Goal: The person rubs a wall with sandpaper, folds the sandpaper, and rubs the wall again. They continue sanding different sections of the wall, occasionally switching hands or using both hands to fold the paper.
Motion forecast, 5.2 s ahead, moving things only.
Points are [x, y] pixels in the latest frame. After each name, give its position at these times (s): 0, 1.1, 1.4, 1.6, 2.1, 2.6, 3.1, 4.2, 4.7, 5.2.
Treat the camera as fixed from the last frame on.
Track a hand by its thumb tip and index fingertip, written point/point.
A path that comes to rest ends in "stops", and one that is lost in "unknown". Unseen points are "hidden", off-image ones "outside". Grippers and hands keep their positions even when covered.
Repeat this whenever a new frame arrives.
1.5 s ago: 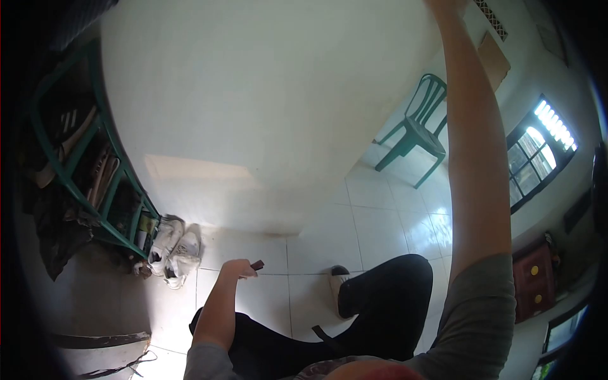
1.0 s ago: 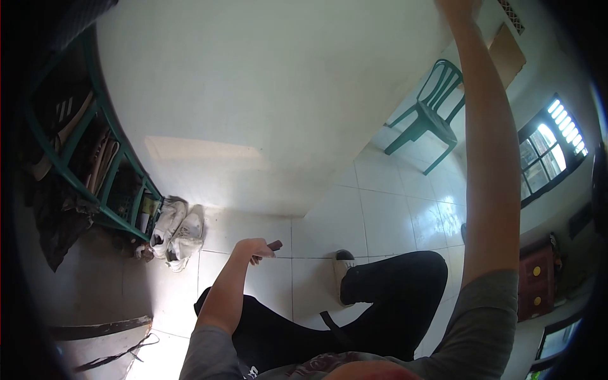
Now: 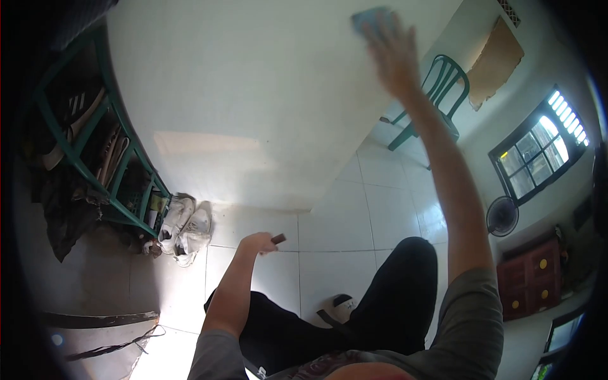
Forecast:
folded blue-backed sandpaper: [372, 22] [358, 100] [381, 79] [367, 113] [372, 88] [453, 85] hidden hidden hidden hidden
curled brown sandpaper: [278, 239] [246, 269] [271, 253] [284, 251] [273, 259] [314, 260] hidden hidden hidden [415, 12]
left hand: [275, 253]/[268, 248] [250, 281]/[240, 278] [275, 263]/[267, 256] [288, 260]/[280, 254] [273, 272]/[277, 260] [336, 271]/[325, 256] unknown
right hand: [369, 45]/[363, 22] [374, 116]/[361, 100] [391, 102]/[384, 83] [381, 124]/[371, 111] [384, 105]/[377, 89] [471, 105]/[450, 83] unknown

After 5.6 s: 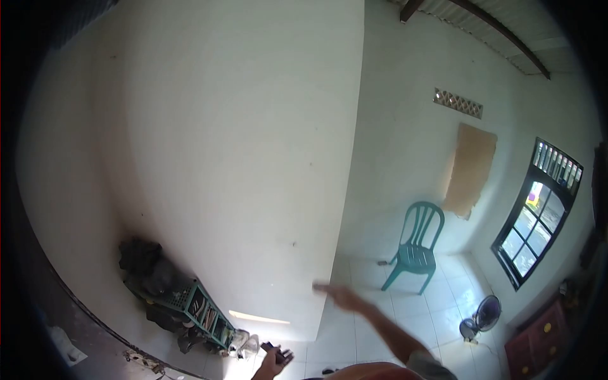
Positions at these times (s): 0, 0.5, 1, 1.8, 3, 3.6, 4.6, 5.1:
folded blue-backed sandpaper: [319, 288] [357, 116] [335, 137] [333, 168] hidden [329, 124] [335, 67] hidden
curled brown sandpaper: [270, 349] [223, 368] [240, 355] [278, 119] hidden [261, 270] [227, 331] [231, 244]
left hand: [275, 347]/[278, 348] [228, 363]/[232, 364] [247, 350]/[249, 353] [287, 115]/[278, 112] unknown
right hand: [328, 289]/[316, 281] [353, 133]/[357, 110] [333, 154]/[337, 133] [348, 176]/[337, 166] unknown

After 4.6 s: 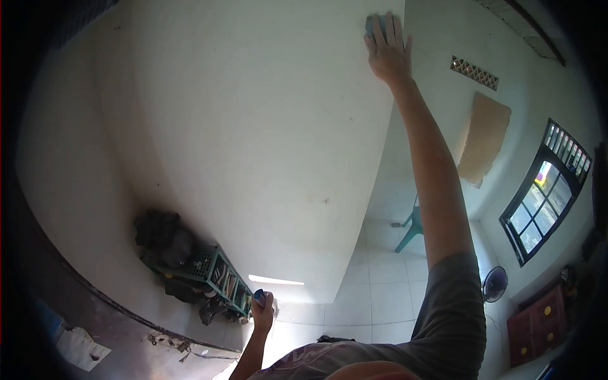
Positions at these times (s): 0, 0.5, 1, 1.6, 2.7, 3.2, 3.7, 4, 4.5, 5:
folded blue-backed sandpaper: [378, 27] hidden hidden hidden [374, 100] [375, 120] [379, 123] [388, 80] [393, 105] [390, 128]
curled brown sandpaper: [259, 297] [266, 204] [268, 68] [274, 74] [278, 90] [277, 90] [274, 91] [274, 91] [281, 93] [280, 93]
left hand: [270, 293]/[267, 295] [278, 202]/[272, 198] [272, 57]/[264, 59] [274, 73]/[273, 43] [278, 84]/[288, 61] [278, 85]/[284, 59] stops
right hand: [368, 36]/[374, 15] outside outside [372, 17]/outside [361, 114]/[368, 92] [366, 131]/[377, 111] [370, 133]/[382, 115] [379, 97]/[391, 78] [383, 116]/[397, 101] [382, 136]/[393, 120]

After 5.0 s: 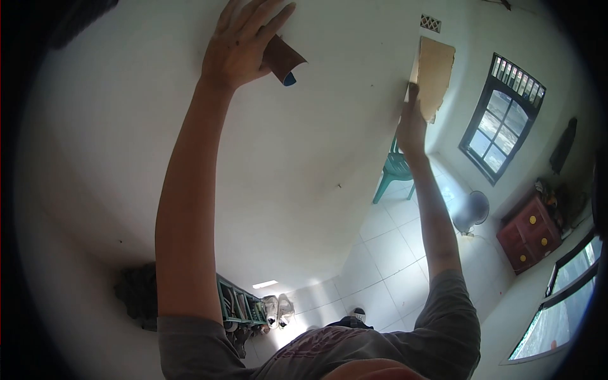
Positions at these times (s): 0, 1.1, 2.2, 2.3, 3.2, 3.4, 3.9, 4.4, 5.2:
folded blue-backed sandpaper: [412, 92] outside [384, 108] [378, 147] [361, 150] [364, 174] [371, 106] [368, 96] [366, 93]
left hand: [278, 47]/[291, 7] [267, 36]/[262, 31] [268, 39]/[268, 31] [268, 40]/[269, 32] [267, 38]/[262, 31] [268, 38]/[264, 29] [261, 48]/[258, 30] [264, 43]/[261, 29] [264, 41]/[258, 30]
right hand: [405, 101]/[413, 82] [378, 11]/outside [374, 123]/[382, 104] [371, 157]/[378, 141] [356, 166]/[358, 149] [361, 182]/[361, 166] [368, 123]/[368, 101] [360, 115]/[366, 94] [356, 110]/[372, 89]

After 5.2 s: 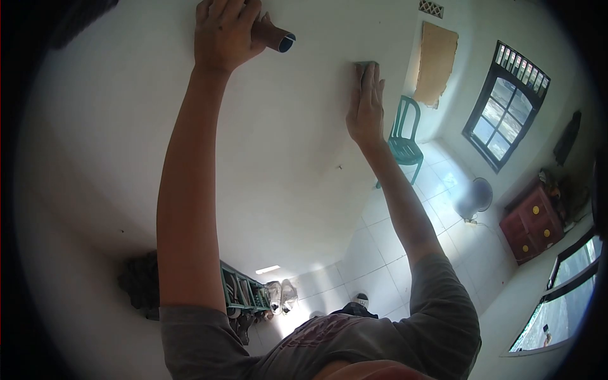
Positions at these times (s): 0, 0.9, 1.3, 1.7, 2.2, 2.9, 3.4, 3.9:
folded blue-backed sandpaper: [365, 72] [353, 160] [327, 254] [372, 257] [401, 247] [380, 262] [370, 248] [345, 264]
curled brown sandpaper: [275, 37] [271, 36] [244, 37] [287, 199] [379, 256] [368, 264] [361, 251] [370, 243]
left hand: [258, 23]/[252, 12] [263, 16]/[254, 9] [242, 15]/[235, 4] [287, 176]/[284, 175] [388, 254]/[386, 258] [371, 261]/[379, 257] [361, 248]/[366, 249] [339, 254]/[342, 256]
right hand: [354, 90]/[371, 68] [346, 177]/[353, 156] [327, 267]/[328, 247] [369, 265]/[370, 249] [403, 246]/[400, 246] [391, 277]/[387, 270] [376, 262]/[374, 262] [383, 245]/[378, 247]

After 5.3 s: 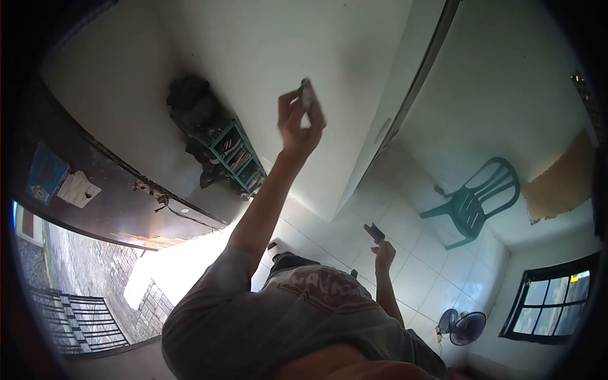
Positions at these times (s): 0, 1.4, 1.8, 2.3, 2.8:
folded blue-backed sandpaper: [309, 98] [354, 42] [346, 28] [353, 46] [348, 43]
curled brown sandpaper: [376, 233] [367, 231] [362, 228] [362, 208] [339, 197]
left hand: [318, 102]/[311, 102] [359, 52]/[355, 23] [352, 47]/[350, 18] [354, 67]/[360, 34] [352, 65]/[355, 32]
right hand: [382, 239]/[375, 242] [372, 239]/[367, 242] [369, 239]/[365, 242] [368, 221]/[364, 224] [348, 209]/[346, 211]

